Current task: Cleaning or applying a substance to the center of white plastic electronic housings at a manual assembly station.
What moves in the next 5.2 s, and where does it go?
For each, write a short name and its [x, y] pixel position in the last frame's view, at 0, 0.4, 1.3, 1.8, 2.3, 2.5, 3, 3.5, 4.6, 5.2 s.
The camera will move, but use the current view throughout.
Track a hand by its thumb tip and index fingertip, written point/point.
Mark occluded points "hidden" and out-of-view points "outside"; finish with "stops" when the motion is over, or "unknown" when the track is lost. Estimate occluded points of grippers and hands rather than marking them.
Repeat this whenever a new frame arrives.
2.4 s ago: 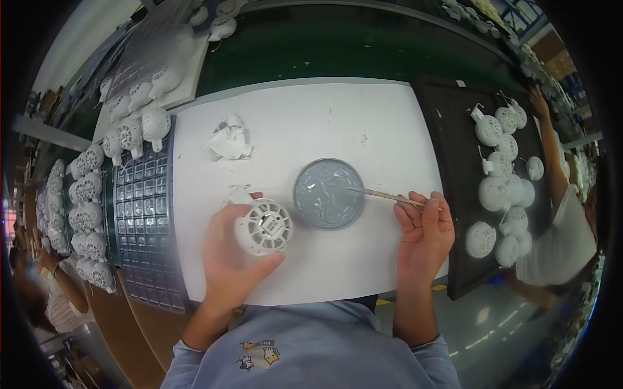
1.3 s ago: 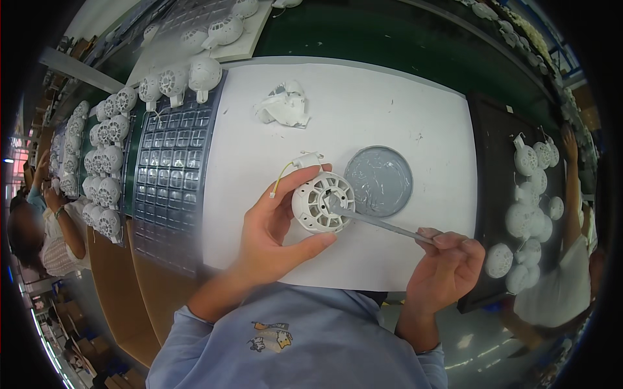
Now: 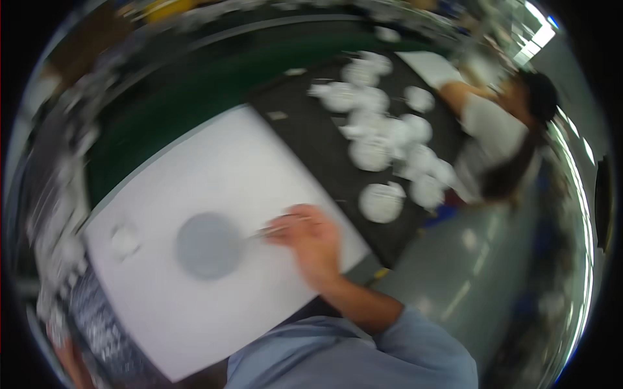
thin applicator stick: [268, 232] [257, 234] [281, 223] [269, 237] [260, 235] [266, 237] [265, 241] [243, 240] [253, 219] [269, 222]
round white plastic housing: hidden [49, 318] [63, 297] stops
round white plastic housing: [91, 132] [91, 132] [91, 132] [91, 132] [94, 130] [99, 119] [88, 296] [135, 316] [142, 304] [148, 290]
left hand: [67, 338]/[61, 329] [61, 333]/[45, 314] [62, 305]/[67, 295] [44, 268]/[44, 252] [94, 137]/[93, 117] [97, 129]/[95, 108] [87, 323]/[70, 276] [148, 330]/[109, 301] [153, 318]/[120, 292] [172, 304]/[133, 270]
right hand: [294, 219]/[287, 211] [301, 219]/[296, 209] [323, 209]/[320, 199] [318, 217]/[315, 207] [291, 230]/[288, 219] [297, 231]/[291, 221] [314, 232]/[314, 224] [289, 238]/[278, 232] [301, 207]/[301, 190] [315, 210]/[319, 192]

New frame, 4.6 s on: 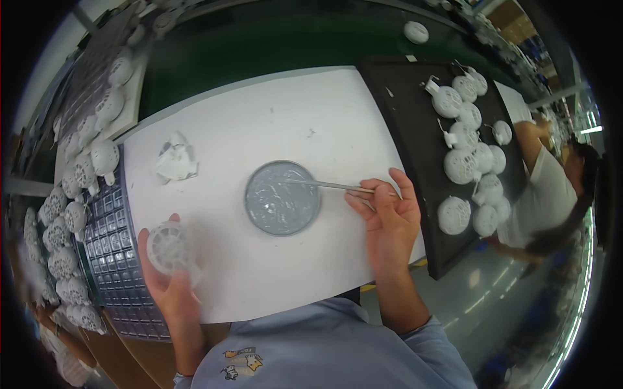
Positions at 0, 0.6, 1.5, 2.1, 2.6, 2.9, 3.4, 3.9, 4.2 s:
thin applicator stick: [333, 185] [351, 193] [297, 237] [287, 230] [300, 233] [344, 206] [343, 183] [347, 198] [349, 206]
round white plastic housing: [172, 248] [187, 234] [228, 230] [221, 230] [225, 228] [218, 233] [82, 217] [90, 212] [90, 212]
left hand: [183, 267]/[147, 227] [213, 256]/[172, 207] [257, 257]/[211, 199] [250, 251]/[206, 201] [251, 251]/[204, 199] [239, 260]/[188, 205] [94, 228]/[76, 202] [83, 196]/[77, 157] [211, 49]/[218, 20]
right hand: [390, 189]/[390, 171] [404, 197]/[409, 180] [368, 238]/[387, 222] [362, 231]/[376, 217] [365, 229]/[375, 217] [391, 212]/[400, 195] [396, 196]/[399, 185] [401, 202]/[405, 195] [379, 206]/[381, 199]

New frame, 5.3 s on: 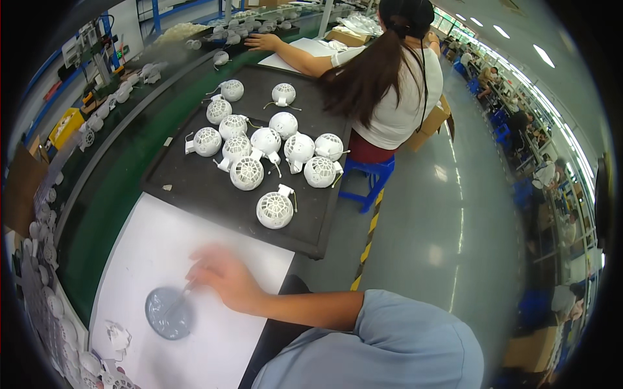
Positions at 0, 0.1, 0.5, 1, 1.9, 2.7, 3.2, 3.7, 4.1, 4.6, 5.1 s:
thin applicator stick: [182, 297] [182, 300] [179, 299] [178, 302] [168, 317] [170, 306] [180, 318] [170, 294] [175, 294] [174, 293] [176, 279]
round white plastic housing: hidden hidden hidden [140, 377] [150, 385] outside outside [151, 387] [144, 377] [150, 377] [150, 374]
left hand: outside/[108, 380] outside/[115, 385] outside outside outside/[143, 384] outside outside [173, 382]/[156, 374] [160, 381]/[154, 375] [166, 385]/[156, 372] [166, 382]/[149, 371]
right hand: [198, 271]/[193, 260] [197, 277]/[191, 264] [194, 289]/[185, 275] [190, 292]/[176, 279] [182, 306]/[164, 294] [193, 288]/[180, 289] [199, 297]/[190, 290] [193, 265]/[186, 257] [199, 265]/[191, 262] [200, 257]/[195, 258] [200, 256]/[198, 255]

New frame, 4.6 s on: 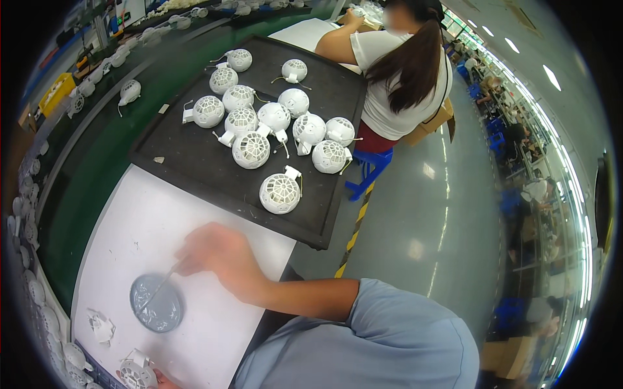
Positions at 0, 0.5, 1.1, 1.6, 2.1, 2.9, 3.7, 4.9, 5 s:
thin applicator stick: [164, 283] [167, 269] [167, 254] [197, 269] [190, 234] [175, 309] [180, 323] [196, 275] [196, 280]
round white plastic housing: [138, 373] [138, 371] [138, 376] [143, 379] [141, 375] [140, 378] [141, 378] [96, 384] [97, 387]
left hand: [153, 378]/[142, 365] [154, 376]/[135, 364] [154, 380]/[128, 370] outside/[137, 384] [175, 387]/[135, 379] outside/[121, 353] outside/[123, 357] [109, 388]/[83, 369] outside/[83, 373]
right hand: [194, 242]/[188, 242] [196, 242]/[193, 240] [200, 217]/[196, 222] [225, 225]/[222, 234] [222, 205]/[213, 208] [191, 280]/[186, 268] [190, 291]/[185, 281] [214, 242]/[212, 237] [215, 245]/[212, 240]

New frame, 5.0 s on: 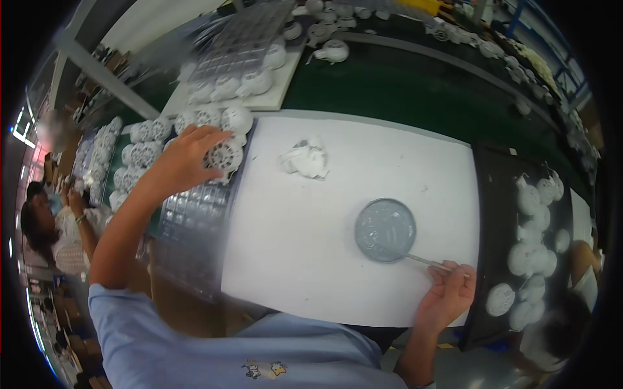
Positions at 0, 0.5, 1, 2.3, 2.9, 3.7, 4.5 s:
thin applicator stick: [419, 260] [425, 260] [431, 258] [426, 263] [419, 263] [408, 261] [422, 239]
round white plastic housing: [333, 51] [332, 47] [336, 49] [314, 242] [296, 230] [290, 235] [293, 237]
left hand: [215, 170]/[229, 134] [323, 57]/[326, 39] [317, 47]/[318, 26] [260, 229]/[281, 214] [257, 246]/[262, 197] [278, 247]/[266, 203] [274, 250]/[269, 202]
right hand: [462, 272]/[462, 266] [444, 272]/[447, 267] [442, 264]/[440, 254] [433, 271]/[434, 260] [405, 278]/[424, 275] [426, 298]/[443, 284] [469, 256]/[464, 244]

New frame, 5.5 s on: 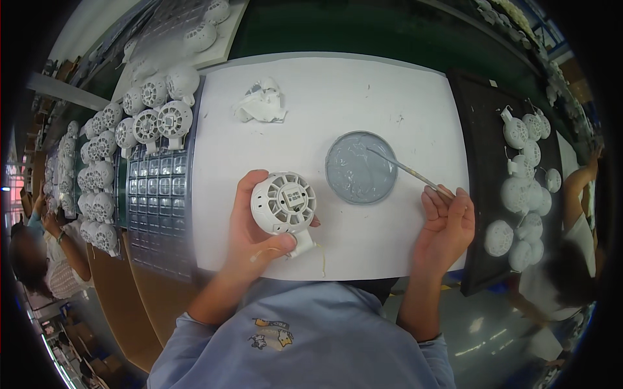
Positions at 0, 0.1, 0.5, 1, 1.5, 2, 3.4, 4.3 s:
thin applicator stick: [409, 170] [407, 170] [417, 172] [405, 186] [369, 229] [370, 232] [405, 183] [405, 184]
round white plastic housing: [283, 203] [284, 206] [287, 205] [289, 200] [299, 204] [293, 205] [116, 172] hidden
round white plastic housing: [436, 9] [436, 9] [436, 9] [436, 9] [436, 9] [436, 9] [436, 9] outside
left hand: [294, 241]/[262, 162] [294, 242]/[265, 163] [290, 241]/[269, 162] [294, 233]/[267, 163] [308, 247]/[285, 168] [305, 249]/[279, 172] [118, 198]/[105, 156] [255, 5]/outside
right hand: [464, 198]/[456, 189] [463, 198]/[454, 189] [467, 202]/[455, 195] [462, 205]/[459, 194] [449, 286]/[475, 277] [459, 266]/[466, 259] [455, 203]/[456, 194] [430, 194]/[428, 184]

